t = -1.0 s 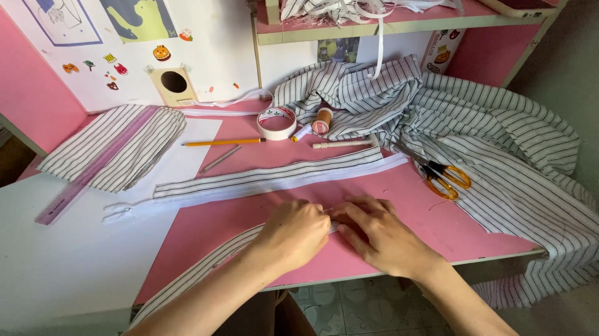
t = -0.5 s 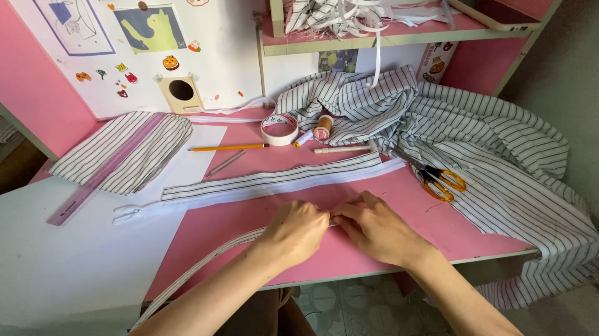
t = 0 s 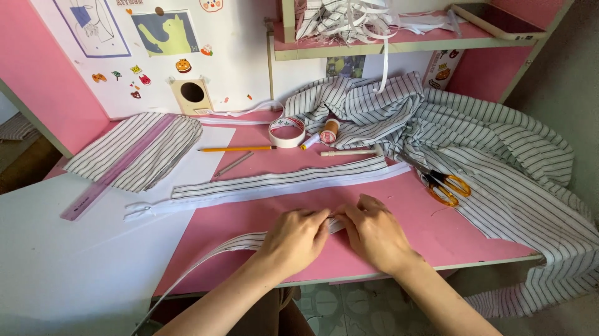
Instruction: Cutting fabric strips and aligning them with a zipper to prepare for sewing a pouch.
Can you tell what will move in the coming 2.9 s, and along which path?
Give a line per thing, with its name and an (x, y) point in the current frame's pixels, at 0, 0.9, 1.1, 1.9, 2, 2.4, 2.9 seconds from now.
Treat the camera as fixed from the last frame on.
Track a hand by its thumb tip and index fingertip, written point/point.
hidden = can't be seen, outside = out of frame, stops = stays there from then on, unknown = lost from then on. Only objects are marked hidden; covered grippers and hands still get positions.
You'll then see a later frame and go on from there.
narrow striped fabric strip: (241, 243) (241, 242) (238, 245) (300, 236) (310, 235) (250, 252) (248, 254)
left hand: (324, 225)/(327, 224) (328, 246)/(317, 248) (321, 238)/(328, 222) (293, 243)/(305, 216) (302, 239)/(314, 216) (325, 237)/(342, 220) (327, 238)/(339, 218)
right hand: (339, 220)/(339, 216) (350, 235)/(346, 233) (351, 242)/(344, 224) (361, 248)/(350, 235) (373, 242)/(365, 234) (361, 251)/(357, 211) (344, 269)/(354, 214)

